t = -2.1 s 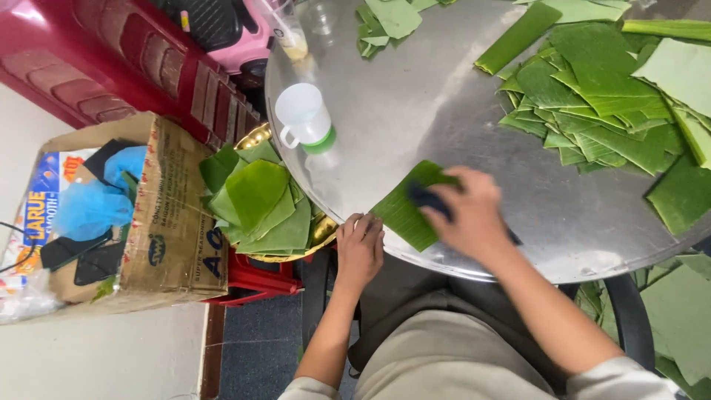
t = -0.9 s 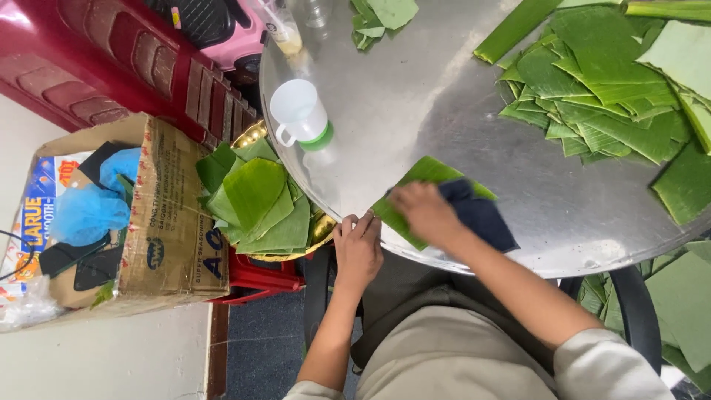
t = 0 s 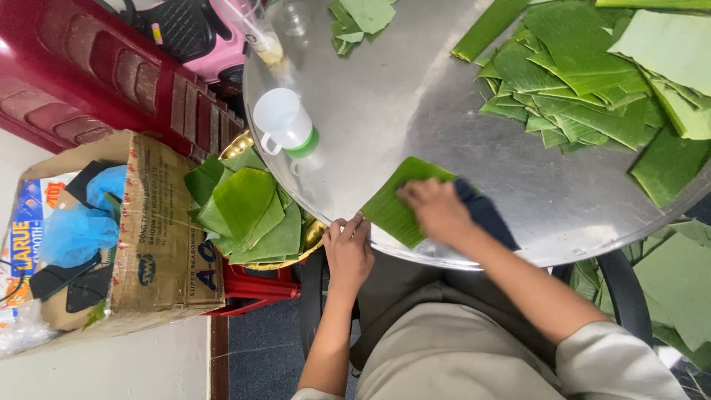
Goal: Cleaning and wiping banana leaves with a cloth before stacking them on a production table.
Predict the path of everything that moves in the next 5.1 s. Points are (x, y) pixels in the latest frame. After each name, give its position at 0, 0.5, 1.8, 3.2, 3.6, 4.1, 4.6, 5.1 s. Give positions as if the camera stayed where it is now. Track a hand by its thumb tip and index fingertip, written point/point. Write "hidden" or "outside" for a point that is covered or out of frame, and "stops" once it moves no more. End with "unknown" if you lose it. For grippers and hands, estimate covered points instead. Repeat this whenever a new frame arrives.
dark navy cloth: (484, 217) (457, 218) (524, 239) (451, 228) (453, 229) (457, 229) (452, 231) (455, 238)
rectangular banana leaf piece: (408, 200) (420, 190) (423, 201) (432, 199) (431, 202) stops
left hand: (365, 234)/(368, 224) (364, 235)/(369, 224) (373, 217)/(366, 213) (378, 235)/(377, 231) (376, 243)/(374, 235) (377, 242)/(376, 236) (378, 245)/(379, 239) (383, 247)/(378, 245)
right hand: (420, 211)/(404, 197) (388, 219)/(374, 211) (516, 190)/(506, 176) (393, 229)/(375, 221) (394, 234)/(380, 237) (401, 230)/(377, 230) (408, 200)/(391, 186) (410, 203)/(388, 191)

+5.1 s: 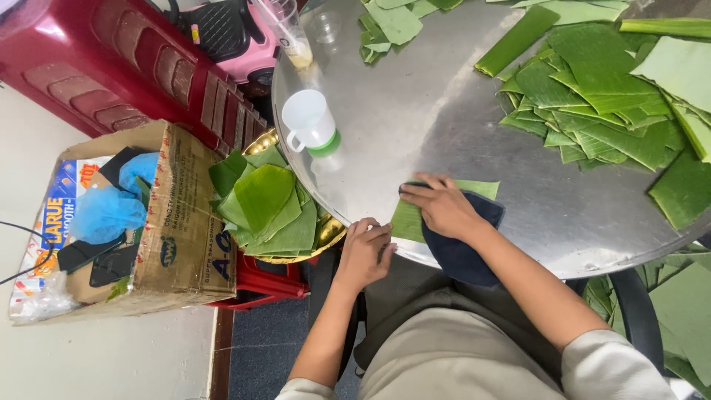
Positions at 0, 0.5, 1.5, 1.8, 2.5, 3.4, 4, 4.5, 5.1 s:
dark navy cloth: (467, 242) (462, 242) (513, 252) (504, 203) (456, 175) (490, 170) (485, 184) (500, 170) (449, 233)
left hand: (395, 245)/(390, 243) (401, 223)/(412, 173) (394, 239)/(407, 182) (405, 243)/(403, 181) (410, 246)/(392, 177) (406, 249)/(389, 176) (408, 250)/(391, 180) (405, 250)/(391, 181) (404, 227)/(396, 179)
right hand: (424, 206)/(404, 192) (424, 204)/(408, 204) (470, 241)/(457, 245) (538, 173)/(512, 181) (425, 190)/(425, 180) (453, 177)/(455, 167) (460, 198)/(454, 185) (467, 179)/(465, 171) (430, 263)/(424, 261)

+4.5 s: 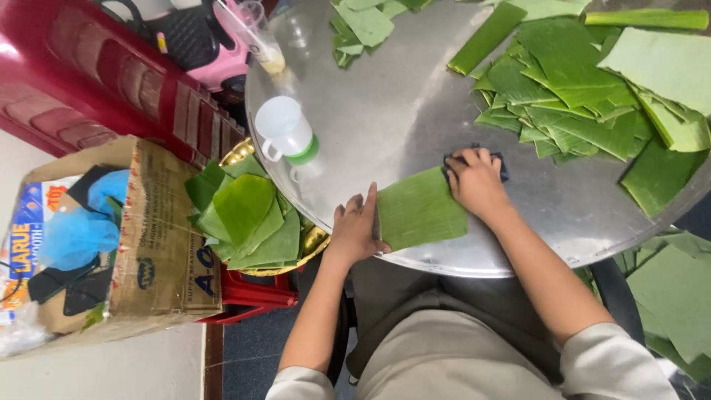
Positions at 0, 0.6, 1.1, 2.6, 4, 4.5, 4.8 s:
dark navy cloth: (480, 167) (434, 233) (540, 233) (529, 231) (527, 223) (529, 232) (533, 231)
rectangular banana leaf piece: (420, 209) (424, 204) (424, 209) (244, 193) (250, 193) stops
left hand: (391, 254)/(372, 185) (388, 230)/(378, 182) (371, 203)/(381, 194) (253, 211)/(228, 226) (478, 138)/(472, 133) (510, 110)/(513, 108) (510, 107)/(508, 114)
right hand: (448, 177)/(446, 169) (416, 266)/(411, 263) (531, 228)/(525, 225) (520, 221)/(515, 219) (511, 227)/(510, 215) (513, 233)/(512, 223) (517, 230)/(515, 222)

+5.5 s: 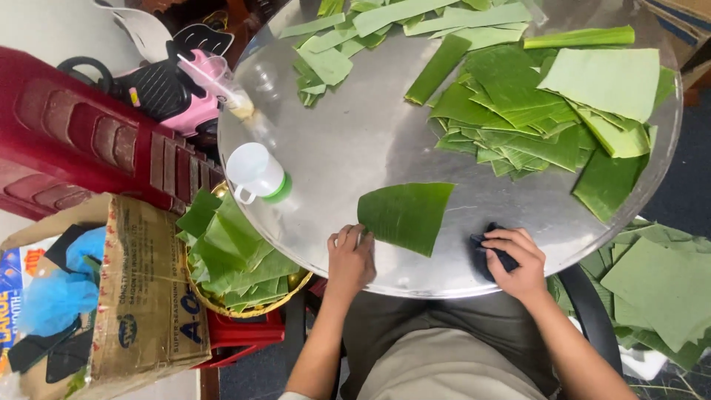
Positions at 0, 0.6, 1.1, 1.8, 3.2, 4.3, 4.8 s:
dark navy cloth: (497, 253) (428, 220) (375, 217) (392, 189) (379, 211) (415, 224) (452, 211)
left hand: (367, 247)/(372, 236) (382, 246)/(376, 236) (371, 249)/(368, 237) (380, 251)/(371, 234) (380, 256)/(372, 236) (373, 248)/(376, 242) (372, 245)/(375, 241)
right hand: (487, 247)/(482, 245) (420, 219)/(414, 215) (366, 225)/(361, 222) (379, 201)/(371, 195) (369, 226)/(361, 219) (400, 244)/(397, 238) (433, 235)/(428, 227)

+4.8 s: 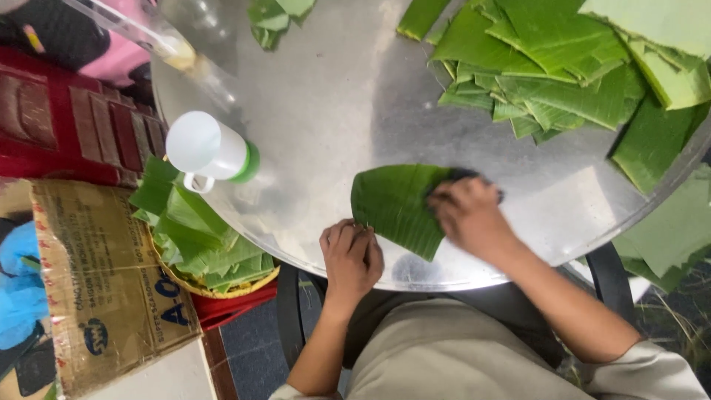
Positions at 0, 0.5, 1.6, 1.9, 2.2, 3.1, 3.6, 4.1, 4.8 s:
dark navy cloth: (464, 187) (444, 214) (484, 190) (611, 194) (591, 215) (424, 236) (428, 220) (383, 213) (386, 224)
tapered banana leaf piece: (405, 204) (408, 203) (407, 204) (451, 224) (440, 227) (399, 230) (406, 230) (420, 221) (419, 220)
left hand: (370, 237)/(373, 231) (371, 238)/(375, 232) (430, 261)/(430, 244) (424, 244)/(431, 235) (376, 221)/(367, 200) outside (368, 246)/(367, 242) (356, 242)/(356, 237) (366, 247)/(357, 233)
right hand: (441, 217)/(435, 206) (425, 238)/(424, 234) (470, 187)/(466, 173) (634, 189)/(632, 174) (589, 219)/(594, 201) (419, 241)/(411, 232) (418, 218)/(409, 207) (363, 235)/(355, 230) (372, 247)/(362, 238)

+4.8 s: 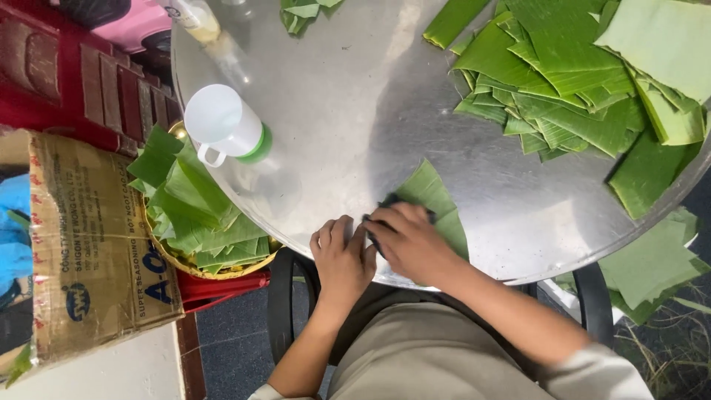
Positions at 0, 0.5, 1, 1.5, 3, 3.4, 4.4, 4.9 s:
dark navy cloth: (394, 220) (409, 189) (409, 193) (435, 195) (435, 280) (523, 243) (526, 237) (551, 260)
tapered banana leaf piece: (425, 220) (418, 226) (419, 228) (416, 226) (422, 224) (428, 234) (200, 228) (205, 233)
left hand: (370, 242)/(362, 227) (363, 240)/(362, 229) (359, 242)/(361, 241) (360, 239)/(360, 239) (379, 238)/(365, 228) (372, 229)/(374, 226) (202, 245)/(183, 255) (484, 130)/(505, 107)
right hand: (378, 241)/(369, 232) (399, 202)/(395, 199) (396, 209)/(390, 201) (419, 211)/(412, 205) (412, 311)/(404, 302) (507, 244)/(509, 234) (576, 224)/(545, 216) (604, 256)/(573, 226)

